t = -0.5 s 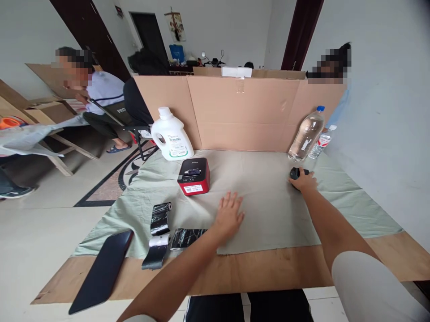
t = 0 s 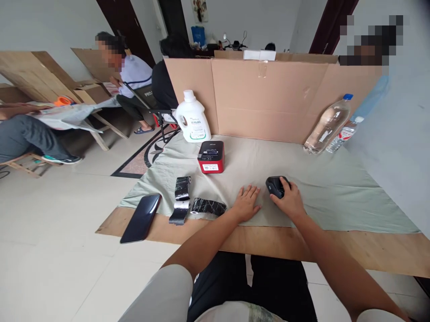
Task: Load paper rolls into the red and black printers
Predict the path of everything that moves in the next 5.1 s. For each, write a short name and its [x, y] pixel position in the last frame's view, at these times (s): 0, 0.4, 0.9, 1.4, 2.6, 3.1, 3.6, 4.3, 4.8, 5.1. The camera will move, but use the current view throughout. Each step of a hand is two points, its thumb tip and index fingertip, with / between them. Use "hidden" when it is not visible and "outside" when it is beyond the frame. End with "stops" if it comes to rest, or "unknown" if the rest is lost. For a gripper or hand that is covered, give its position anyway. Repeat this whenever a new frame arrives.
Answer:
small black printer: [276, 187] [260, 196] [261, 196] [261, 196] [261, 195] stops
black paper roll: hidden hidden hidden hidden hidden [264, 192] [264, 193] [263, 189] [212, 189] [203, 197]
left hand: [259, 206]/[261, 191] [248, 198]/[254, 186] [254, 192]/[256, 180] [252, 192]/[257, 180] [254, 185]/[256, 185] [259, 188]/[263, 187] [262, 193]/[263, 191] [262, 189]/[261, 183] [214, 188]/[214, 182] [202, 197]/[204, 192]
right hand: [272, 193]/[282, 177] [252, 205]/[261, 189] [261, 207]/[260, 196] [263, 207]/[260, 196] [257, 206]/[267, 189] [253, 209]/[266, 193] [253, 208]/[269, 190] [253, 209]/[271, 189] [253, 209]/[268, 191] [252, 209]/[268, 191]

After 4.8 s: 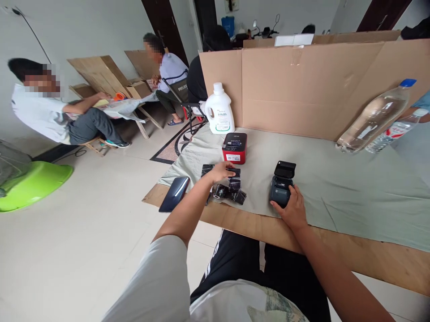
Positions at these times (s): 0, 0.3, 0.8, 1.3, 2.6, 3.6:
small black printer: [282, 186] [282, 186] [283, 185] [292, 184] [289, 180] [286, 187]
black paper roll: [229, 194] [229, 194] [235, 199] [293, 187] [288, 182] hidden
black paper roll: [234, 177] [224, 184] [220, 169] stops
left hand: [235, 176]/[236, 171] [224, 184]/[226, 180] [225, 200]/[222, 194] [281, 183]/[285, 179] [273, 167]/[275, 158] [279, 180]/[286, 174]
right hand: [272, 201]/[290, 185] [272, 201]/[289, 186] [271, 201]/[289, 186] [273, 201]/[294, 185] [284, 203]/[281, 194] [273, 200]/[289, 185]

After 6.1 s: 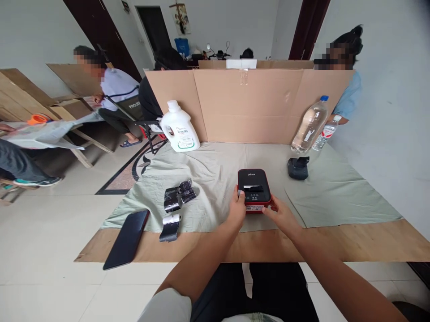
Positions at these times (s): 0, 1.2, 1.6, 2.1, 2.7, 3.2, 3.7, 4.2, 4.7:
black paper roll: hidden hidden hidden [254, 188] [254, 188] [257, 186] [245, 185] [207, 197] [204, 224]
right hand: [261, 207]/[262, 192] [264, 200]/[259, 197] [264, 201]/[259, 197] [268, 201]/[271, 186] [269, 199]/[268, 188] stops

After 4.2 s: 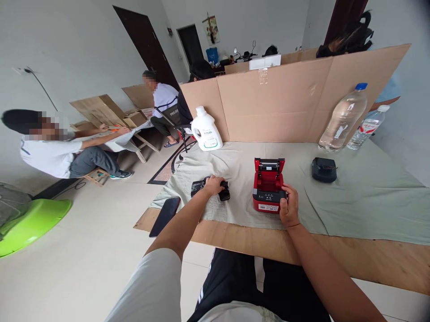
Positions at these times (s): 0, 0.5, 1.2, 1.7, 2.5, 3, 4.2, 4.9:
black paper roll: [197, 188] [197, 188] [199, 189] [263, 199] [266, 188] [268, 188] hidden hidden
black paper roll: [224, 191] [220, 211] stops
left hand: [224, 188]/[226, 182] [221, 204]/[223, 198] [199, 187]/[201, 181] [261, 203]/[264, 197] [273, 186]/[271, 185] [264, 182]/[274, 184] [260, 195]/[261, 184] [257, 193]/[256, 182]
right hand: [283, 198]/[282, 188] [283, 198]/[281, 188] [283, 198]/[281, 188] [275, 198]/[287, 185] [269, 202]/[274, 190] [271, 201]/[273, 194] [267, 203]/[277, 190] [269, 205]/[283, 187]

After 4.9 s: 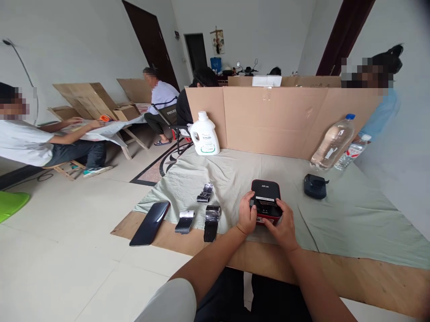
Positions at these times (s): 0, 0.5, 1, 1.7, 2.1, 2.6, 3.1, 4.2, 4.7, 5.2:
red printer with black lid: [266, 201] [244, 177] [220, 167] stops
small black printer: [314, 186] [314, 186] [314, 186] [310, 186] [274, 197] [264, 211] [263, 211] [264, 211] [263, 211] [264, 206]
left hand: [254, 205]/[253, 193] [232, 178]/[232, 172] [209, 163]/[208, 162] [265, 227]/[266, 212] [261, 234]/[265, 218] [250, 218]/[256, 208] [253, 204]/[256, 194] [254, 207]/[258, 193] [256, 202]/[257, 200] [257, 202]/[260, 190]

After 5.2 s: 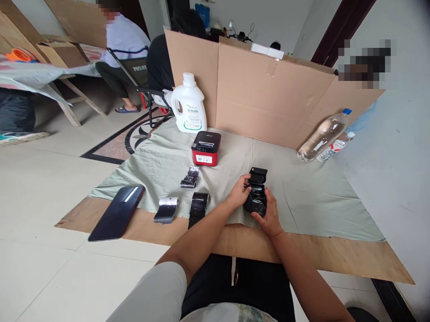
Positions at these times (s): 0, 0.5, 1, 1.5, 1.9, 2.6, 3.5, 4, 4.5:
black paper roll: [257, 196] [260, 196] [259, 200] [260, 199] [197, 216] [207, 233] stops
black paper roll: [198, 207] [198, 207] [198, 207] [198, 207] [193, 215] [185, 227] [261, 197] stops
left hand: [249, 189]/[253, 178] [257, 193]/[256, 189] [257, 193]/[255, 188] [261, 190]/[260, 184] [207, 201]/[209, 195] [202, 202]/[210, 193] [265, 195]/[268, 188] [257, 192]/[259, 187] [252, 190]/[260, 189]
right hand: [252, 212]/[266, 190] [257, 208]/[265, 192] [248, 212]/[266, 189] [247, 212]/[267, 188] [247, 212]/[266, 188] [247, 212]/[265, 188] [261, 211]/[273, 190] [266, 211]/[261, 205] [266, 211]/[261, 205]

